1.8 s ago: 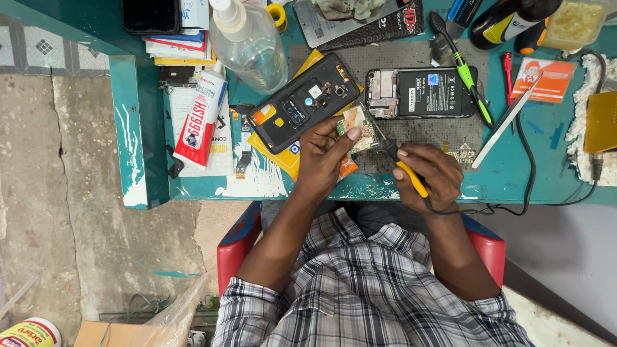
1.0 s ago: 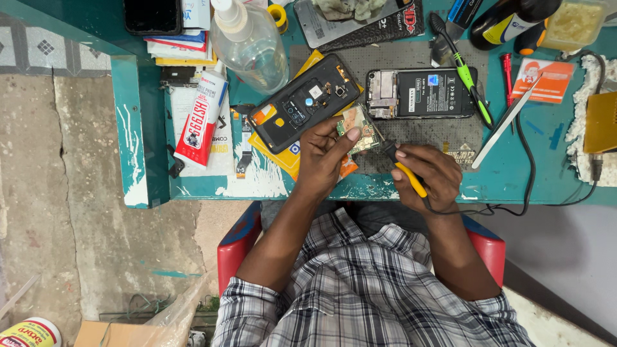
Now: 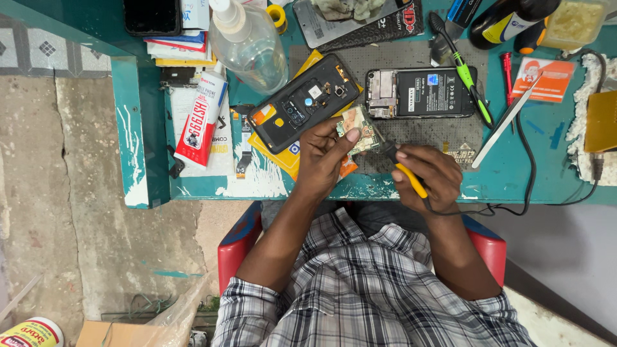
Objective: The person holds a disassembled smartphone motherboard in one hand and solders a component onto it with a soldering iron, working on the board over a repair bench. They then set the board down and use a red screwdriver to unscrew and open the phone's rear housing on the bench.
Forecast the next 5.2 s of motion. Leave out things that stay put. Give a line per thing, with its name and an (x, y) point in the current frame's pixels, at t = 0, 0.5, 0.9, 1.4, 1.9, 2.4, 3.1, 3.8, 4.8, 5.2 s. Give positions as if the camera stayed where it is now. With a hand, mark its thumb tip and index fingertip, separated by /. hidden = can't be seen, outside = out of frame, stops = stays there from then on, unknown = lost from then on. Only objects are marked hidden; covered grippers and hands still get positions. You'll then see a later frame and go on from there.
small green phone motherboard: (358, 130) (359, 132) (359, 133) (347, 121) stops
left hand: (355, 133)/(363, 120) (357, 138)/(361, 122) (358, 138)/(360, 122) (342, 126)/(347, 112) stops

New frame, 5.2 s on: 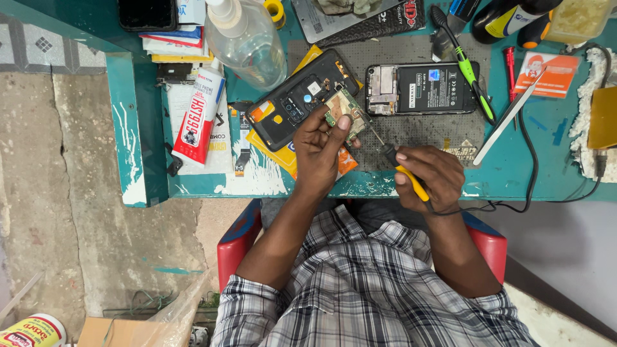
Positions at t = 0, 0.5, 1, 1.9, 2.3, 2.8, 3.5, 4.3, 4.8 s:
small green phone motherboard: (347, 114) (347, 114) (356, 119) (364, 126) (364, 126) (356, 122) (359, 124) (356, 123) (339, 110)
left hand: (344, 121)/(346, 105) (344, 121)/(347, 106) (355, 127)/(354, 109) (361, 135)/(360, 117) (360, 135)/(359, 117) (355, 130)/(356, 113) (356, 131)/(358, 113) (354, 130)/(354, 114) (338, 117)/(336, 109)

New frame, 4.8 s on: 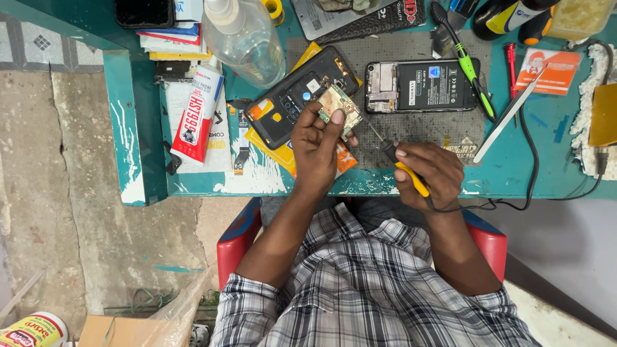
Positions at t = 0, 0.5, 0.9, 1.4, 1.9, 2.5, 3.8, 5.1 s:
small green phone motherboard: (338, 108) (338, 111) (331, 113) (329, 114) (336, 111) (331, 118) (326, 124) (338, 135)
yellow-handled soldering iron: (399, 163) (403, 161) (412, 154) (411, 154) (416, 152) stops
left hand: (338, 115)/(336, 107) (334, 116)/(336, 107) (355, 121)/(339, 103) (340, 114)/(341, 102) (307, 112)/(331, 76) (305, 103)/(323, 115) (340, 118)/(330, 107) (315, 124)/(336, 116)
right hand: (394, 166)/(401, 153) (400, 164)/(406, 151) (409, 160)/(416, 144) (409, 158)/(415, 143) (413, 161)/(418, 139) (421, 174)/(415, 133) (420, 172)/(417, 132) (417, 172)/(416, 133)

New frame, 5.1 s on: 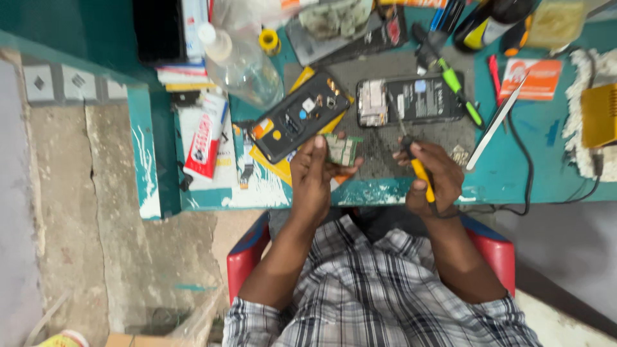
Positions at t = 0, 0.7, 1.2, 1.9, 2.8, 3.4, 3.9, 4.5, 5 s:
small green phone motherboard: (340, 150) (327, 139) (364, 138) (362, 139) (366, 141) (367, 141) (365, 141) (356, 146) (279, 140)
yellow-handled soldering iron: (415, 159) (412, 156) (420, 154) outside outside outside stops
left hand: (318, 141)/(338, 133) (327, 139)/(324, 114) (355, 146)/(335, 110) (352, 147)/(341, 127) (359, 149)/(351, 133) (359, 149)/(351, 133) (357, 149)/(348, 133) (358, 155)/(341, 128) (278, 145)/(249, 121)
right hand: (416, 182)/(414, 145) (413, 174)/(411, 141) (412, 163)/(435, 152) outside outside outside/(603, 145) outside/(593, 169) (546, 215)/(495, 200) (450, 172)/(448, 168)

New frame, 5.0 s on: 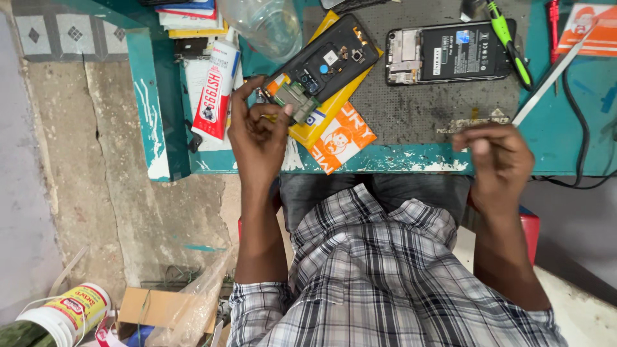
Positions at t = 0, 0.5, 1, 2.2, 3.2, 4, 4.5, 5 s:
opened smartphone with exposed battery: (449, 53) (447, 52) (437, 69) (422, 103) (419, 102) (411, 107) stops
red screwdriver: (554, 39) (554, 39) (554, 39) (554, 39) (578, 18) (518, 123) (500, 112) (496, 109)
left hand: (291, 106)/(260, 79) (357, 149)/(340, 127) (389, 121)/(387, 88) (388, 136)/(393, 82) (406, 154)/(397, 86) (380, 144)/(371, 96) (383, 148)/(367, 95) (385, 146)/(370, 94)
right hand: (477, 139)/(474, 135) (387, 89)/(408, 29) (441, 67)/(463, 41) (558, 58)/(554, 44) (570, 33)/outside (487, 126)/(566, 121) (470, 116)/(537, 111) (467, 113)/(533, 106)

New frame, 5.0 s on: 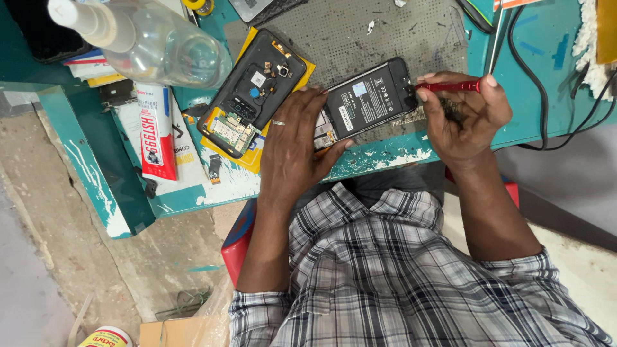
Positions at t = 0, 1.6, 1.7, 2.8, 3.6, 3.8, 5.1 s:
opened smartphone with exposed battery: (363, 102) (368, 85) (367, 87) (356, 98) (356, 98) (356, 98) (363, 99)
red screwdriver: (447, 87) (426, 62) (425, 63) (425, 75) (431, 75) (433, 75) (435, 66)
left hand: (350, 141)/(321, 93) (354, 127)/(331, 85) (356, 125)/(331, 84) unknown
right hand: (424, 92)/(483, 77) (429, 51)/(438, 41) (429, 54)/(442, 42) (428, 78)/(438, 67) (440, 73)/(453, 64) (436, 76)/(455, 68) (444, 57)/(459, 35)

